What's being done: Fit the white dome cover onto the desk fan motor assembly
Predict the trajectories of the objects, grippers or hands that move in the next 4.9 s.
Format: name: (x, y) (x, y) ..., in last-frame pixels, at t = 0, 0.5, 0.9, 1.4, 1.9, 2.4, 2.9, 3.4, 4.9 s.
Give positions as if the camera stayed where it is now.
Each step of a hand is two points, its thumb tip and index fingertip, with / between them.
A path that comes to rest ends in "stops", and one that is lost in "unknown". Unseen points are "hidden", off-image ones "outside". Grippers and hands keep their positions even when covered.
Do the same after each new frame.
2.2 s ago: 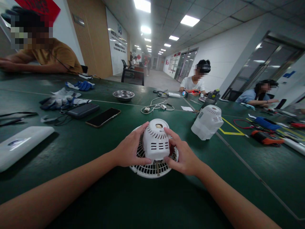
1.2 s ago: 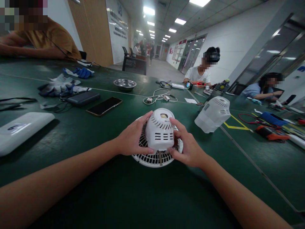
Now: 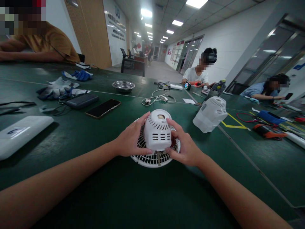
white round fan grille with motor: (152, 153) (152, 153) (152, 153) (152, 153) (152, 153) (152, 153) (152, 135) (152, 135) (154, 132)
white vented dome cover: (158, 130) (158, 130) (158, 130) (159, 131) (159, 131) (163, 126) (165, 121) (165, 121) (187, 119)
left hand: (151, 153)/(148, 111) (151, 153)/(148, 111) (151, 153)/(148, 111) (155, 152)/(154, 111) (156, 150)/(153, 112) (153, 140)/(153, 115) (140, 117)/(141, 113) (141, 119)/(143, 113) (140, 120)/(140, 123)
right hand: (166, 150)/(166, 119) (166, 151)/(166, 120) (166, 151)/(166, 120) (167, 150)/(166, 121) (167, 150)/(167, 121) (168, 141)/(173, 113) (175, 134)/(175, 113) (168, 137)/(177, 112) (188, 125)/(195, 114)

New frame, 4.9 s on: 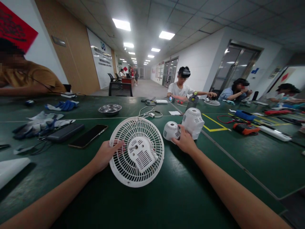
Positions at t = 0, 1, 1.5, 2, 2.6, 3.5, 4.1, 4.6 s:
white vented dome cover: (193, 119) (193, 117) (186, 110) (195, 110) (194, 113) (194, 110) (157, 134) (155, 133)
stack of white dome covers: (192, 126) (190, 124) (180, 120) (189, 120) (189, 125) stops
right hand: (173, 137)/(178, 125) (186, 129)/(197, 125) (176, 128)/(188, 121) (185, 125)/(197, 121) (193, 121)/(204, 115) (191, 122)/(206, 112) (162, 145)/(165, 134) (162, 143)/(162, 136)

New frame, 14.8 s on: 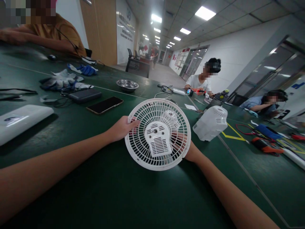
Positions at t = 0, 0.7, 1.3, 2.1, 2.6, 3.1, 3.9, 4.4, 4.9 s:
white round fan grille with motor: (158, 135) (158, 135) (158, 135) (158, 133) (158, 132) (157, 132) (157, 130) (158, 129) (157, 128)
right hand: (170, 143)/(166, 135) (168, 148)/(164, 141) stops

